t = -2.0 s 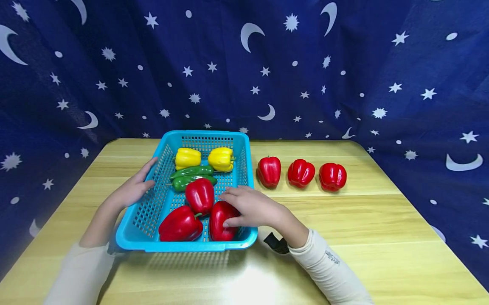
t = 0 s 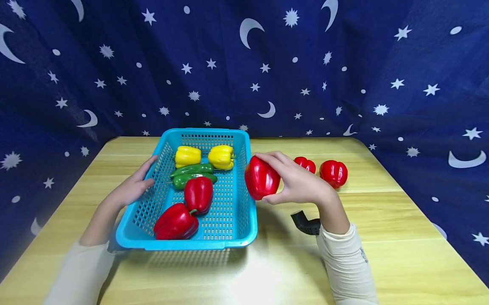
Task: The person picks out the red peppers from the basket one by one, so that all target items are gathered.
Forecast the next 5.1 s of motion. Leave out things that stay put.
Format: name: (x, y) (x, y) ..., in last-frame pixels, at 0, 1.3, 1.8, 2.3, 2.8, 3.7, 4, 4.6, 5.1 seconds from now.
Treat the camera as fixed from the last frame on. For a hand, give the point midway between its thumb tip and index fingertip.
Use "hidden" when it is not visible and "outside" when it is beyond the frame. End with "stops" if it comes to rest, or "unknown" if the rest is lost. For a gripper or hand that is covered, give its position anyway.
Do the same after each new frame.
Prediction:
red bell pepper: (261, 178) (270, 199) (269, 202) (265, 206) stops
right hand: (265, 180) (272, 201) (274, 202) (273, 193) (230, 168) (197, 194) (197, 195) stops

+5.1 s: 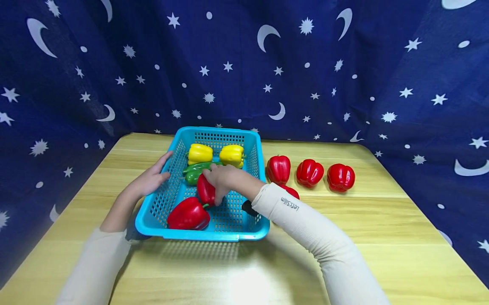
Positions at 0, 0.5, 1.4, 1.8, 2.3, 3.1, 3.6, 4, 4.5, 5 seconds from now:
red bell pepper: (206, 189) (209, 177) (277, 163) (317, 175) (322, 195) (319, 198) (322, 199) (322, 199) (315, 201) (315, 201)
right hand: (213, 190) (215, 177) (280, 164) (319, 178) (326, 198) (322, 202) (324, 201) (323, 199) (318, 191) (265, 167)

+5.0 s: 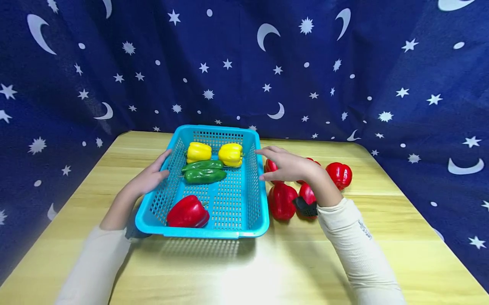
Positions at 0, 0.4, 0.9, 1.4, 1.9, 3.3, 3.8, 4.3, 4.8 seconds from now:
red bell pepper: (188, 213) (188, 213) (188, 213) (180, 210) (177, 208) (234, 167) (264, 169) (288, 172) (308, 174)
right hand: (263, 165) (217, 176) (203, 208) (191, 211) (179, 205) (237, 168) (270, 169) (295, 173) (315, 175)

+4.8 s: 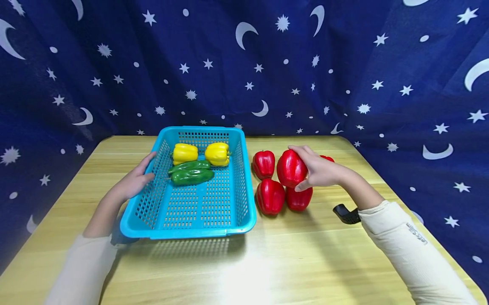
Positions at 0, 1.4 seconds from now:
red bell pepper: (292, 169) (327, 195)
right hand: (298, 169) (336, 196)

